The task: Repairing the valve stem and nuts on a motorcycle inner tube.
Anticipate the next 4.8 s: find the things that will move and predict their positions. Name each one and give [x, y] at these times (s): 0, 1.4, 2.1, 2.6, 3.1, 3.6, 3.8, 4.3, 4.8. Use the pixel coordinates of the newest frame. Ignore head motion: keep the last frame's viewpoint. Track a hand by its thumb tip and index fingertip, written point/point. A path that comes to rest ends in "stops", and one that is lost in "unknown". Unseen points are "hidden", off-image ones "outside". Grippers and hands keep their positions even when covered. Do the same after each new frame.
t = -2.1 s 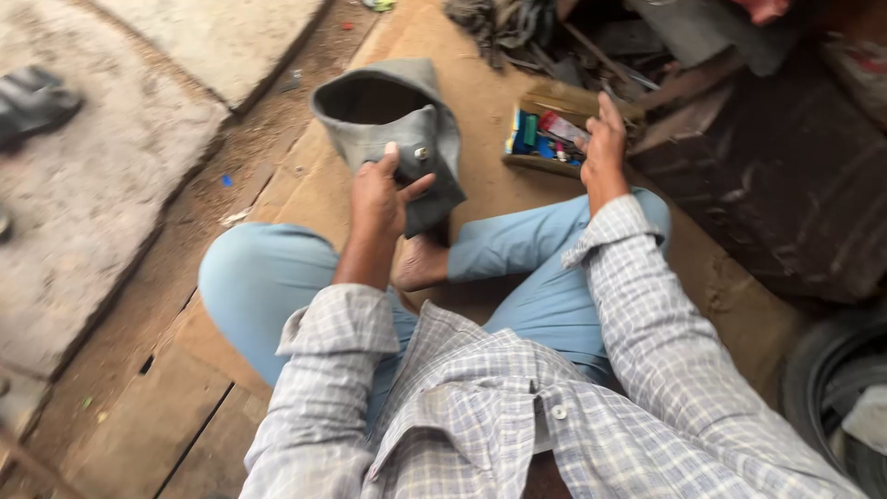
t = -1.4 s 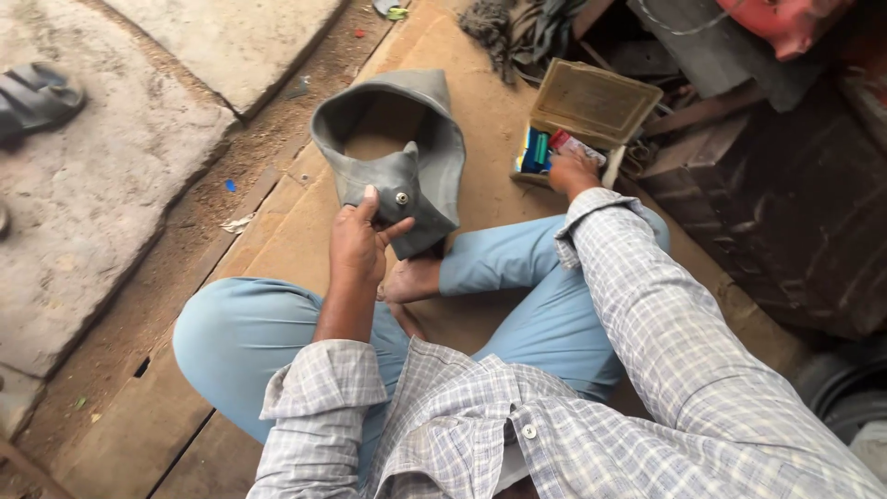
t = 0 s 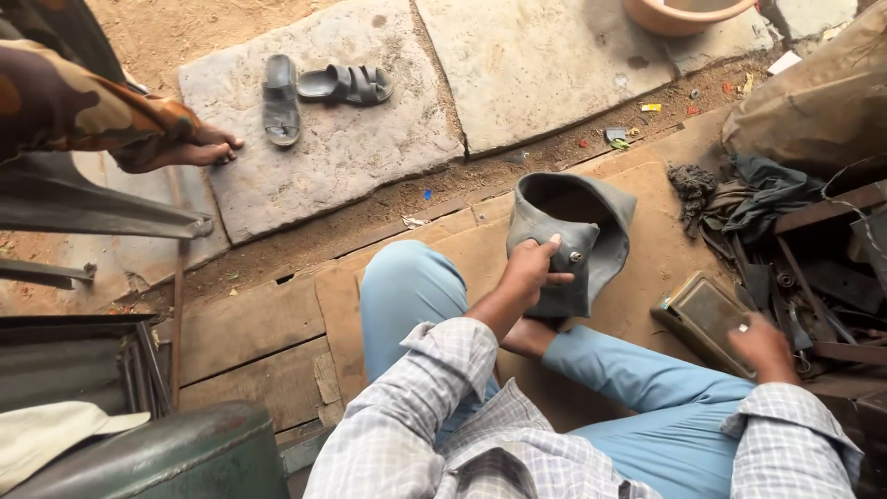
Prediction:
grey rubber inner tube piece with valve: [568, 238] [536, 231] [531, 225] [535, 220] [546, 226] [542, 221] [536, 218] [550, 220] [544, 222]
small open-ended metal wrench: hidden [560, 299] [590, 249] [570, 240] [555, 299] [594, 230] [591, 225] [545, 275] [599, 243]
small olive hinged plastic box: [708, 322] [741, 364] stops
left hand: [558, 236]/[552, 250] [515, 228]/[530, 232] [529, 225]/[536, 241] [530, 224]/[532, 244] [524, 225]/[538, 238] [533, 225]/[541, 244] [533, 227]/[540, 244] [530, 229]/[538, 244] [548, 233]/[552, 253]
right hand: [729, 332]/[743, 312] [567, 279]/[553, 278] [578, 250]/[582, 246] [575, 249]/[575, 245] [557, 281]/[548, 280] [595, 237]/[594, 233] [584, 245]/[582, 243] [560, 259]/[550, 265] [590, 247]/[596, 246]

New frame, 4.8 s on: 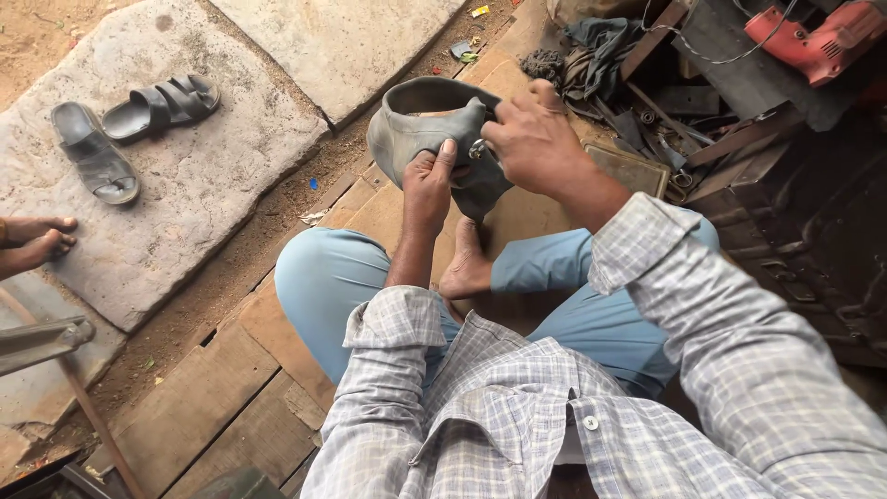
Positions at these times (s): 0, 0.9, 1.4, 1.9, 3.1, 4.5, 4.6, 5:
small open-ended metal wrench: [496, 134] [514, 150] [494, 135] [501, 183] [511, 146] [508, 140] [505, 135] [504, 125]
right hand: [489, 141]/[495, 139] [502, 156]/[501, 153] [500, 149]/[499, 148] [495, 159]/[486, 166] [502, 147]/[502, 143] [501, 153]/[502, 149] [507, 148]/[503, 152] [499, 156]/[500, 151]

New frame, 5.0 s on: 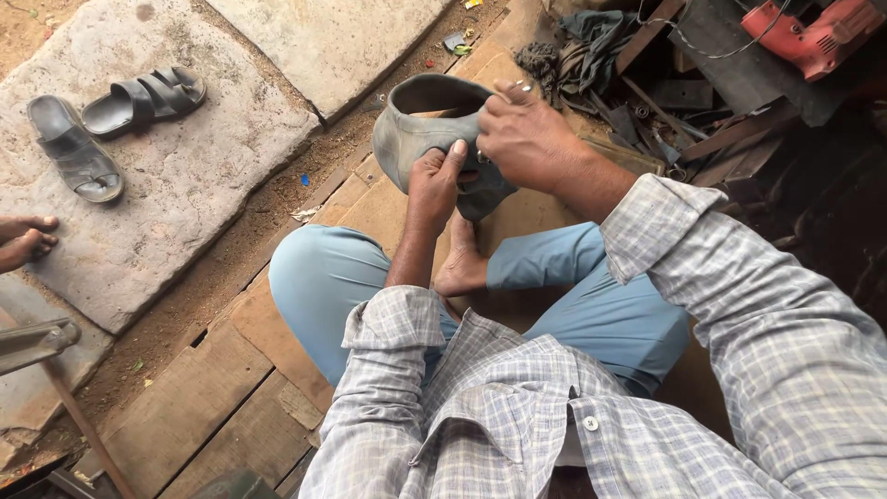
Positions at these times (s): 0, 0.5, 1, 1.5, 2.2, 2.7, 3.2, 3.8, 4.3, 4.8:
small open-ended metal wrench: [503, 121] [481, 186] [490, 130] [486, 116] [504, 154] [517, 148] [493, 117] [476, 186] [500, 133] [499, 140]
left hand: [460, 144]/[466, 165] [438, 138]/[451, 153] [449, 139]/[460, 158] [458, 143]/[460, 172] [445, 138]/[458, 156] [439, 136]/[455, 149] [453, 139]/[465, 154] [435, 138]/[450, 149] [448, 134]/[457, 157] [441, 132]/[454, 148]
right hand: [497, 152]/[498, 147] [482, 157]/[472, 164] [494, 139]/[488, 144] [485, 151]/[494, 144] [487, 156]/[490, 160] [507, 156]/[505, 152] [493, 148]/[499, 144] [480, 158]/[470, 171] [498, 136]/[495, 136] [483, 147]/[491, 140]

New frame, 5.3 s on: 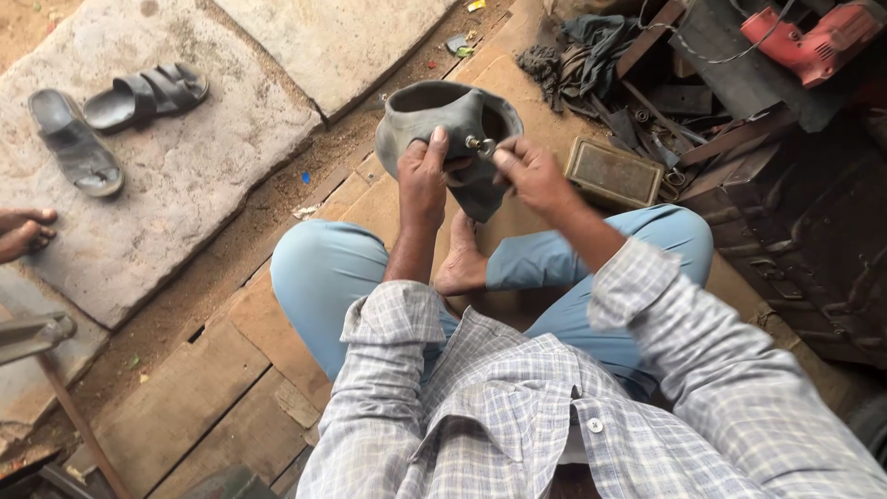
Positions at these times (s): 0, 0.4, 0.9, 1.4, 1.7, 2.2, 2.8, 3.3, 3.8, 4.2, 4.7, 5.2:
small open-ended metal wrench: [509, 162] [498, 126] [504, 138] [518, 147] [502, 131] [485, 116] [487, 120] [499, 135] [496, 175] [487, 178] [513, 136] [498, 128]
left hand: [439, 128]/[450, 150] [452, 131]/[462, 152] [443, 128]/[452, 151] [447, 128]/[457, 151] [457, 136]/[464, 159] [464, 139]/[465, 166] [468, 143]/[467, 169] [448, 134]/[461, 148] [448, 133]/[459, 153] [446, 132]/[460, 146] [457, 134]/[466, 155] [463, 138]/[466, 162]
right hand: [499, 152]/[495, 156] [500, 128]/[495, 137] [489, 135]/[491, 137] [507, 143]/[505, 147] [497, 137]/[499, 144] [494, 141]/[496, 140] [501, 149]/[496, 155] [492, 150]/[516, 128] [485, 161]/[487, 184] [492, 164]/[477, 183] [499, 150]/[524, 132] [497, 135]/[511, 129]

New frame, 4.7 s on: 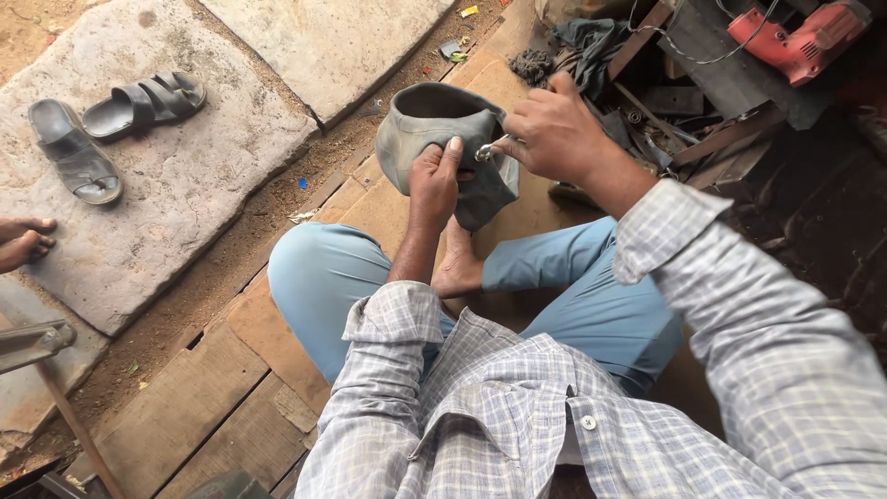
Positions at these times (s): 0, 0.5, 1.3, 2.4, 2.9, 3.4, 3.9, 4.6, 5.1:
small open-ended metal wrench: [509, 140] [494, 133] [486, 182] [502, 139] [487, 180] [501, 136] [488, 122] [508, 153] [497, 176]
left hand: [454, 139]/[463, 160] [460, 143]/[464, 166] [447, 136]/[456, 153] [451, 134]/[460, 154] [439, 136]/[452, 147] [453, 136]/[464, 152] [469, 143]/[464, 171] [452, 134]/[461, 152] [434, 133]/[447, 145]
right hand: [496, 154]/[519, 136] [493, 140]/[507, 133] [487, 172]/[479, 195] [493, 152]/[514, 140] [483, 163]/[478, 185] [492, 145]/[513, 132] [494, 141]/[504, 139] [492, 153]/[497, 155] [492, 162]/[489, 177]

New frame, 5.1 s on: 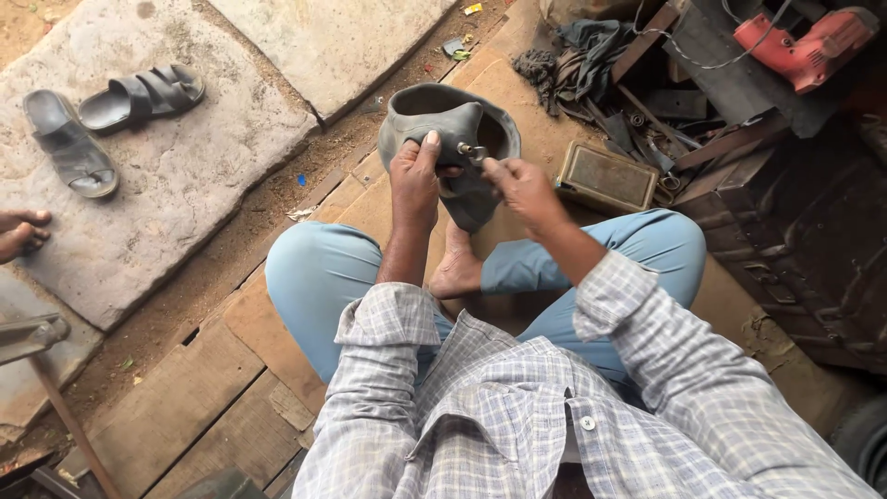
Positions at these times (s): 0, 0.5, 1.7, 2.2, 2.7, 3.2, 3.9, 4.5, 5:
grey rubber inner tube piece with valve: [449, 133] [448, 136] [450, 134] [442, 133] [431, 135] [440, 138] [449, 139] [454, 131] [442, 132]
small open-ended metal wrench: [496, 176] [495, 140] [515, 121] [497, 126] [470, 130] [487, 133] [474, 197] [522, 145] [485, 138]
left hand: [434, 132]/[446, 144] [456, 139]/[460, 139] [448, 137]/[454, 133] [460, 144]/[462, 153] [462, 153]/[464, 163] [469, 151]/[466, 164] [463, 147]/[464, 162] [454, 138]/[460, 138] [468, 150]/[464, 163]
right hand: [491, 162]/[489, 177] [475, 141]/[488, 144] [506, 124]/[509, 116] [496, 130]/[493, 140] [478, 150]/[479, 140] [491, 138]/[499, 134] [483, 183]/[468, 204] [514, 150]/[526, 143] [492, 141]/[502, 141]

